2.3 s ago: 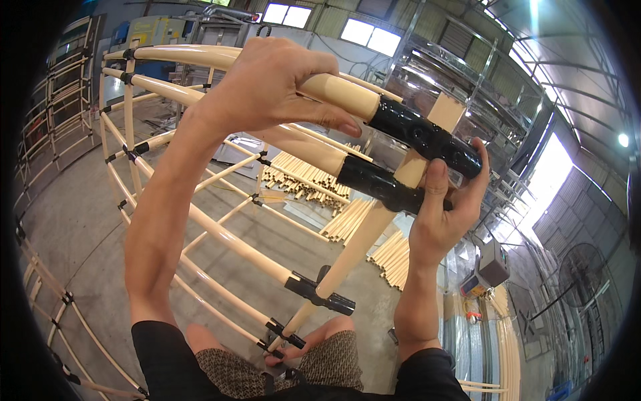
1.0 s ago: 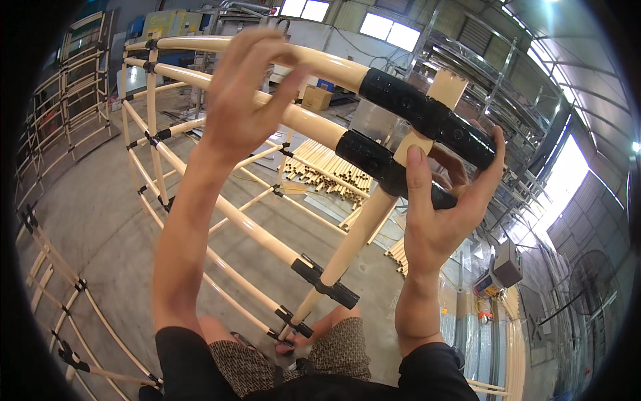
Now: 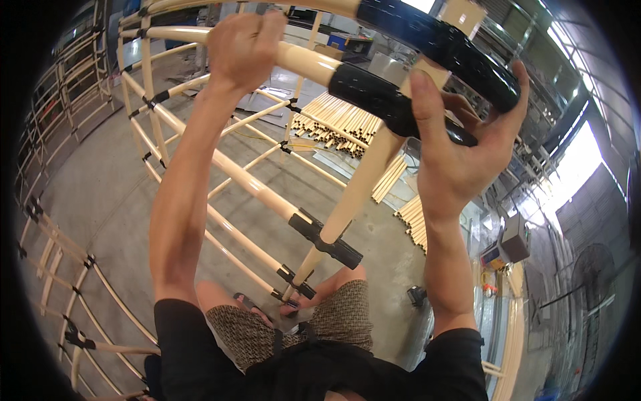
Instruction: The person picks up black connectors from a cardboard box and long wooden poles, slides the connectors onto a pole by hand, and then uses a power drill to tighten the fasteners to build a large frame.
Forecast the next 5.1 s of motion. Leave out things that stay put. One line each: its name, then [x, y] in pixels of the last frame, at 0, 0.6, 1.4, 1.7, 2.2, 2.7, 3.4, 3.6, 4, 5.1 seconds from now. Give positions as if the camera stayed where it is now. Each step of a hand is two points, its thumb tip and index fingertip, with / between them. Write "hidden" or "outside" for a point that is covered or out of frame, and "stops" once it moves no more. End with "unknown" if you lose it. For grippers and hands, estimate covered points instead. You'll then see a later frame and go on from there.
teal and black cordless drill: hidden [431, 298] [431, 298] [425, 291] [413, 297] [369, 338] [332, 346] [328, 347] [327, 349] [309, 382]
black cross connector: [443, 45] [200, 71] hidden hidden hidden outside [386, 31] [404, 43] [458, 72] [443, 72]
left hand: [275, 21]/[273, 35] [232, 116]/[230, 88] [191, 286]/[182, 287] [194, 351]/[188, 346] [191, 341]/[186, 335] [181, 239]/[176, 237] [376, 46]/outside [378, 44]/[416, 5] [385, 45]/[423, 11] [375, 39]/[409, 4]
right hand: [421, 78]/[506, 60] [346, 140]/[440, 95] [400, 324]/[410, 326] [423, 302]/[440, 292] [409, 306]/[419, 303] [358, 340]/[360, 342] [327, 346]/[331, 352] [322, 347]/[327, 354] [320, 354]/[325, 362] [486, 114]/[521, 26]

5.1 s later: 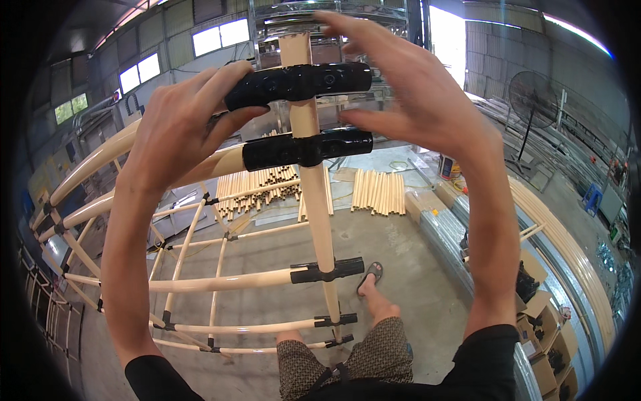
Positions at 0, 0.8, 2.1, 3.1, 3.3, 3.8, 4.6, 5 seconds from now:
teal and black cordless drill: [409, 352] [409, 352] hidden [427, 340] [465, 306] [530, 273] [513, 103] [530, 94]
black cross connector: [298, 83] [297, 70] [293, 68] [293, 62] [299, 57] [329, 56] [345, 53] [349, 49]
left hand: [244, 114]/[249, 69] [247, 103]/[266, 56] [250, 101]/[276, 37] [253, 96]/[278, 40] [241, 100]/[267, 45] [267, 99]/[284, 38] [266, 94]/[296, 30] [263, 90]/[292, 29]
right hand: [351, 101]/[332, 24] [322, 82]/[317, 49] [424, 339]/[439, 325] [426, 335]/[432, 337] [468, 311]/[479, 308] [503, 271]/[520, 246] [436, 166]/[421, 128] [456, 187]/[439, 77]

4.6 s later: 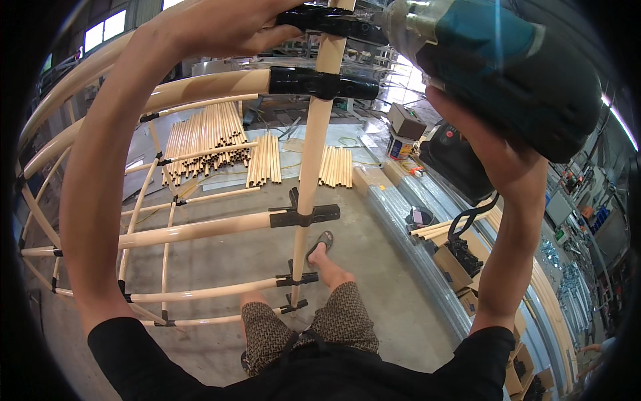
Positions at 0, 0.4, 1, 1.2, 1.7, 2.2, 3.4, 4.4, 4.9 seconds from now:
teal and black cordless drill: [491, 85] [505, 82] [512, 75] [514, 72] [514, 74] [523, 81] [511, 71] [495, 308] [347, 331]
black cross connector: [335, 22] [335, 21] [333, 24] [333, 19] [334, 20] [337, 23] [350, 29] hidden hidden
left hand: [295, 29]/outside [289, 26]/outside [302, 24]/outside [297, 23]/outside [302, 24]/outside [308, 27]/outside [298, 24]/outside [314, 37]/[312, 31] unknown
right hand: [442, 107]/[439, 78] [458, 122]/[457, 50] [452, 100]/[462, 57] [456, 100]/[456, 65] [438, 103]/[449, 53] [446, 108]/[471, 49] [460, 85]/[481, 43] [468, 306]/[479, 290] [349, 318]/[346, 320]

